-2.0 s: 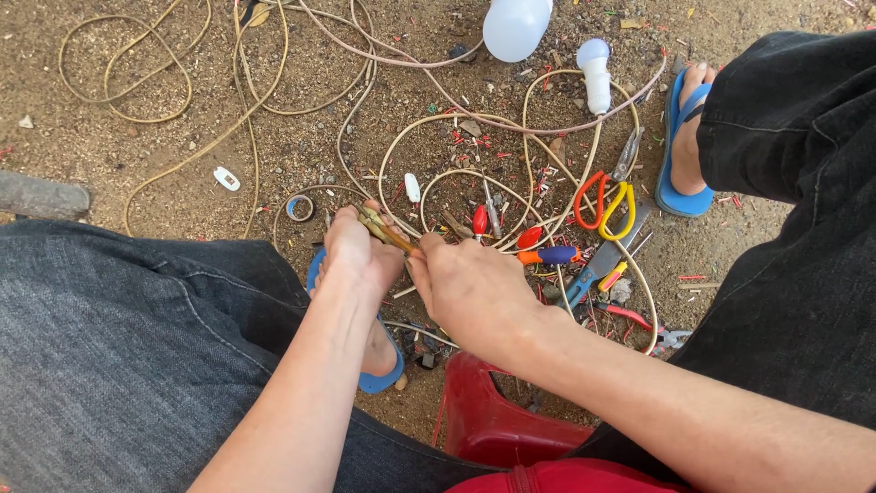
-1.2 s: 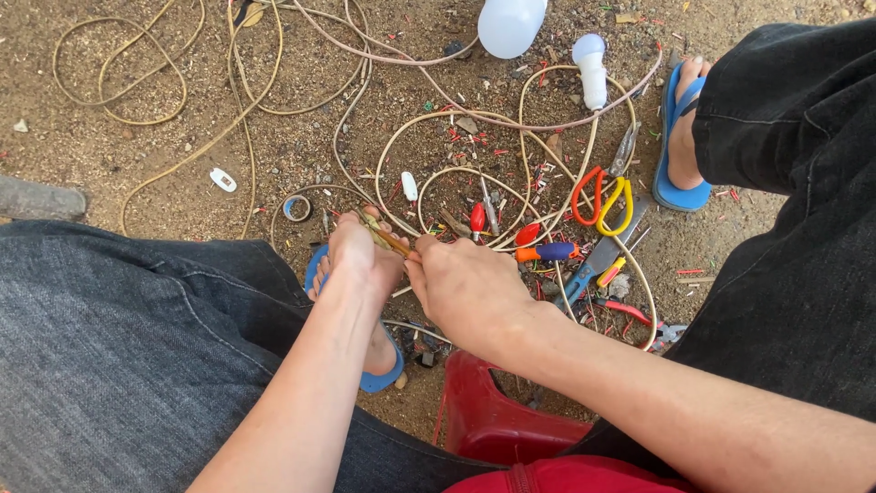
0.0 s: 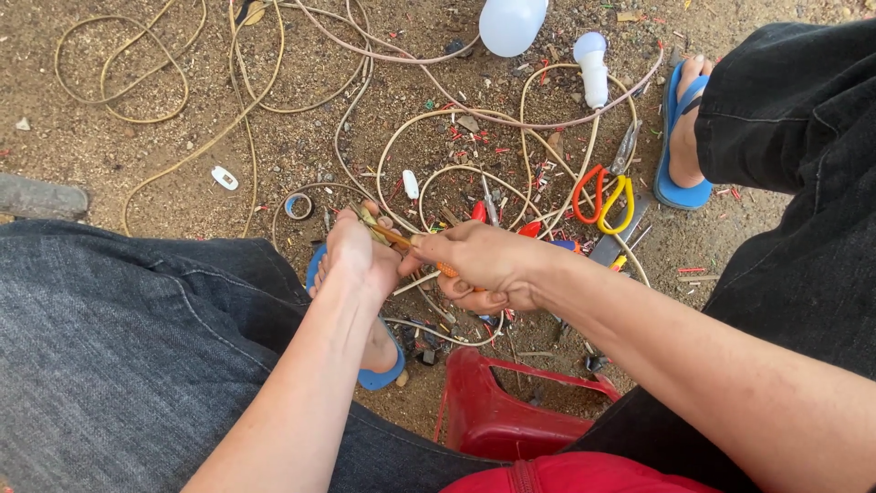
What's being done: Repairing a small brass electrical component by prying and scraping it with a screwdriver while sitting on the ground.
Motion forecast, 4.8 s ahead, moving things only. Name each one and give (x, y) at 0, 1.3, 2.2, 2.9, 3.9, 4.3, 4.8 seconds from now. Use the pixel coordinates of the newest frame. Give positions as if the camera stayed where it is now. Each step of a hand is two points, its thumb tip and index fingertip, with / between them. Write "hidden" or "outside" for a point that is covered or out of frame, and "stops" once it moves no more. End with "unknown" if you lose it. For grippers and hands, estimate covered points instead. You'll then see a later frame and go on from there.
yellowish two-pin plug: (374, 227) (367, 229) (369, 223) (369, 218) (369, 219) (369, 220) (364, 211)
left hand: (345, 222)/(358, 219) (344, 213)/(379, 211) (341, 205)/(375, 206) (335, 197)/(371, 203) (336, 202)/(372, 205) (336, 205)/(369, 208) (330, 191)/(365, 188)
right hand: (420, 237)/(421, 276) (419, 251)/(422, 268) (432, 239)/(426, 269) (428, 243)/(416, 276) (427, 233)/(403, 266) (429, 233)/(401, 267) (430, 219)/(400, 254)

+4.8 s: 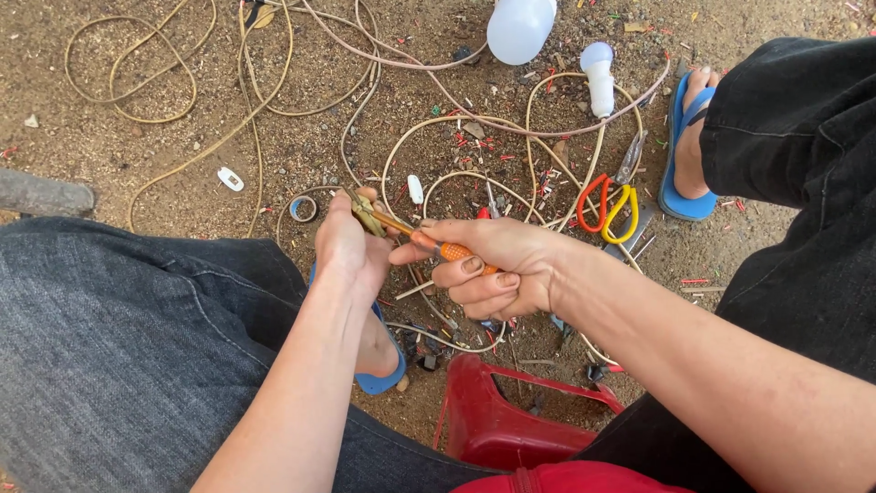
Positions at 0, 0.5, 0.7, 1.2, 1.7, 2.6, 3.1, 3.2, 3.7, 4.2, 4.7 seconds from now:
yellowish two-pin plug: (365, 215) (341, 206) (349, 188) (359, 196) (386, 197) (433, 216) (443, 217) (440, 202) (442, 200) (451, 183) (456, 180)
orange tester screwdriver: (428, 242) (433, 230) (437, 217) (437, 227) (462, 209) (471, 175) (477, 170) (477, 170) (478, 168) (499, 170) (502, 168)
left hand: (331, 195)/(367, 192) (289, 157)/(338, 181) (307, 117)/(364, 151) (378, 149)/(376, 148) (352, 151)/(398, 161) (422, 189)/(451, 180) (445, 200)/(468, 200) (457, 213)/(471, 202) (459, 217)/(466, 191) (455, 193)/(445, 171) (458, 190)/(446, 165)
right hand: (432, 225)/(401, 259) (433, 218)/(416, 241) (441, 197)/(409, 217) (446, 209)/(413, 222) (458, 188)/(434, 209) (446, 194)/(448, 196) (458, 191)/(464, 200) (459, 194)/(461, 203) (465, 193)/(465, 200) (475, 179)/(476, 188) (482, 179)/(482, 180)

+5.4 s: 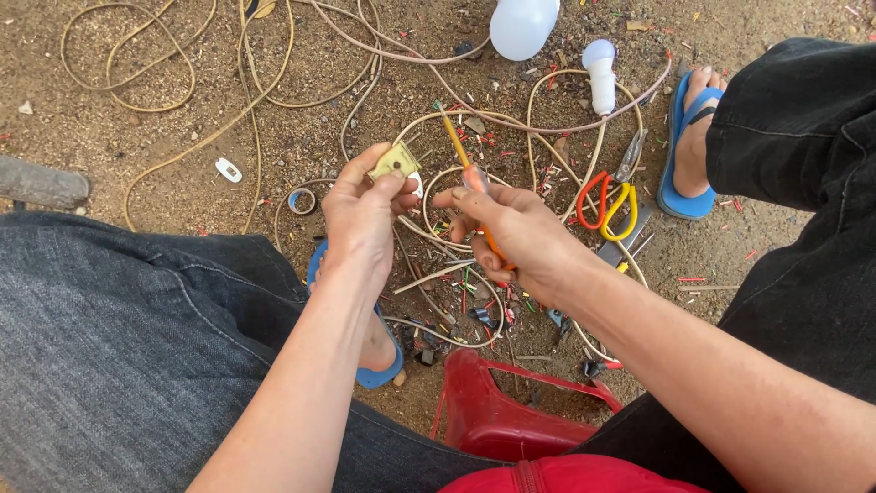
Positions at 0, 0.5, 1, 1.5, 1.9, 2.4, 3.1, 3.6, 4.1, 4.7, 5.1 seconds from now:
yellowish two-pin plug: (394, 164) (402, 173) (392, 176) (382, 171) (439, 189) (441, 205) (429, 185) (407, 189) (376, 193) (376, 186) (369, 192)
orange tester screwdriver: (475, 181) (490, 184) (461, 205) (446, 225) (486, 156) (471, 176) (501, 161) (488, 185) (435, 234) stops
left hand: (396, 180)/(385, 146) (398, 177)/(391, 164) (379, 168)/(385, 176) (359, 160)/(381, 176) (429, 160)/(432, 175) (437, 168)/(442, 201) (408, 150)/(450, 162) (385, 159)/(436, 165) (356, 167)/(393, 174) (355, 162)/(388, 161) (357, 165)/(373, 163)
right hand: (464, 189)/(450, 204) (476, 192)/(465, 201) (449, 214)/(441, 231) (436, 242)/(440, 250) (470, 189)/(467, 181) (456, 203)/(463, 202) (490, 199)/(474, 190) (481, 215)/(475, 212) (448, 235)/(439, 243) (443, 234)/(430, 256) (440, 233)/(426, 269)

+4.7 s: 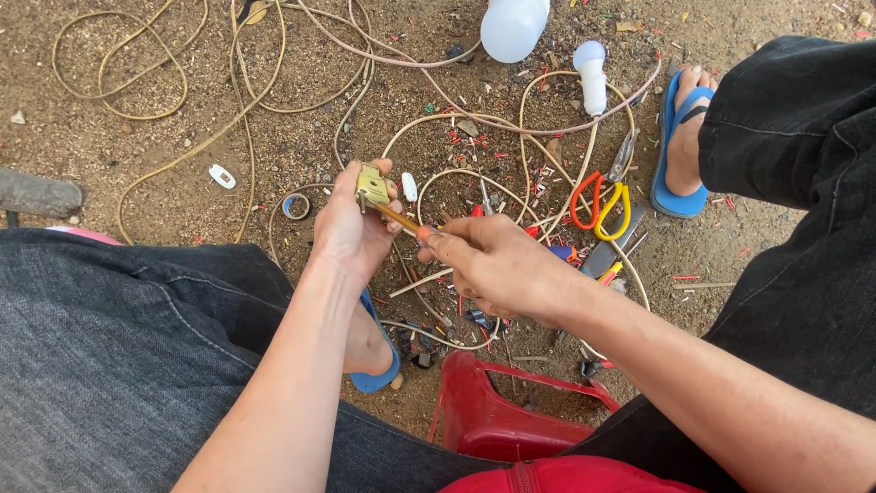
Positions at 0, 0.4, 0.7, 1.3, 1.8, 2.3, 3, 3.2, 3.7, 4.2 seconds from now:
yellowish two-pin plug: (372, 186) (366, 192) (362, 191) (361, 204) (361, 204) (373, 208) stops
orange tester screwdriver: (430, 238) (426, 239) (431, 243) (428, 248) (429, 253) (437, 254) (441, 250) (443, 248) (443, 248) (435, 257)
left hand: (351, 162)/(384, 161) (353, 165)/(369, 164) (343, 161)/(359, 148) (339, 172)/(357, 157) (345, 174)/(364, 168) (352, 178)/(366, 185) (342, 186)/(361, 192) (343, 183)/(362, 189) stops
right hand: (440, 234)/(427, 256) (436, 234)/(423, 269) (440, 237)/(426, 272) (433, 243)/(422, 275) (439, 251)/(426, 283) (438, 265)/(445, 263) (434, 259)/(440, 265) (436, 257)/(443, 263) (435, 252)/(443, 261) (430, 259)/(436, 271)

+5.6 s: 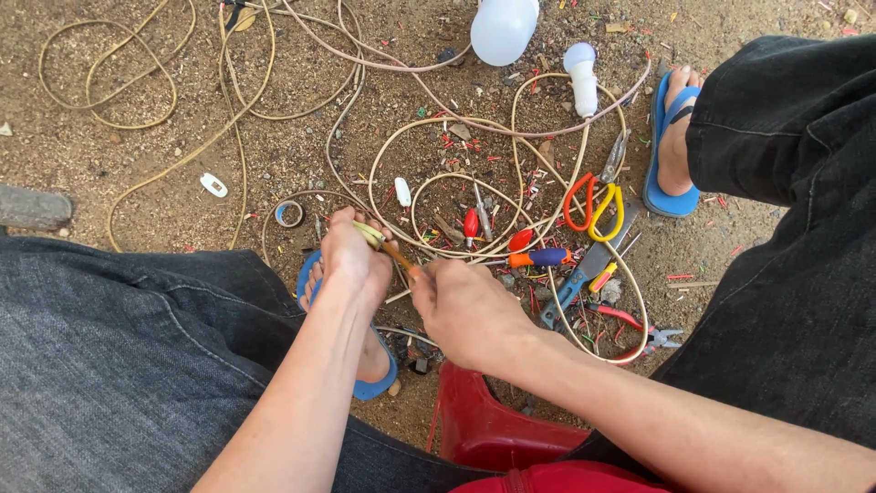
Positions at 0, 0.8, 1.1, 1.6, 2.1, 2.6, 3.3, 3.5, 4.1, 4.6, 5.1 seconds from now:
yellowish two-pin plug: (370, 236) (401, 234) (360, 220) (365, 223) (371, 227) (369, 229) (359, 232) (361, 233) (404, 222) (413, 224) (420, 221)
orange tester screwdriver: (418, 274) (421, 257) (427, 250) (427, 266) (426, 265) (424, 274) (417, 275) (415, 271) (440, 222) (442, 221) (456, 216)
left hand: (344, 209)/(357, 214) (370, 215)/(379, 221) (327, 198)/(347, 199) (337, 192)/(368, 189) (344, 196)/(369, 195) (345, 204)/(366, 205) (331, 216)/(348, 211) (332, 212)/(353, 209) (380, 188)/(398, 198) (394, 185)/(412, 195) (405, 198)/(421, 202)
right hand: (418, 278)/(428, 302) (421, 265)/(436, 274) (429, 258)/(431, 266) (428, 271)/(430, 277) (422, 276)/(427, 280) (423, 288)/(429, 286) (410, 280)/(416, 289) (415, 273)/(415, 289) (437, 240)/(445, 242) (438, 243)/(436, 258) (446, 227)/(446, 242)

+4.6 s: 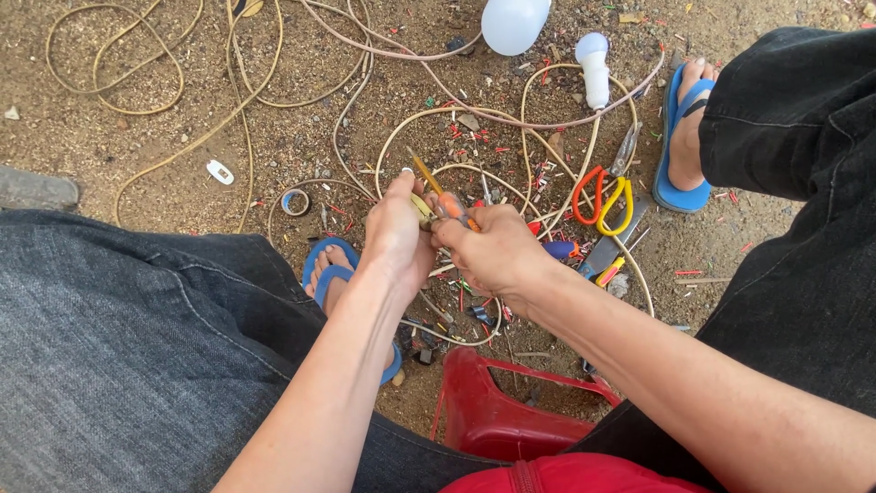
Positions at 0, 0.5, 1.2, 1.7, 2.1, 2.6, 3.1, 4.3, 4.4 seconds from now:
yellowish two-pin plug: (422, 210) (429, 208) (386, 194) (377, 205) (378, 217) (377, 222) stops
orange tester screwdriver: (452, 207) (466, 202) (446, 237) (442, 249) (435, 258) (431, 261) stops
left hand: (403, 171)/(421, 181) (414, 183)/(430, 188) (368, 184)/(379, 170) (351, 172)/(361, 187) (356, 182)/(366, 195) (357, 188)/(365, 199) (350, 196)/(360, 205) (341, 204)/(352, 212) (340, 206)/(350, 212)
right hand: (447, 229)/(445, 244) (456, 213)/(455, 229) (440, 243)/(444, 245) (441, 252)/(437, 259) (440, 257)/(430, 285) (440, 259)/(424, 287) (428, 268)/(428, 274) (435, 276)/(440, 272) (435, 275)/(440, 271)

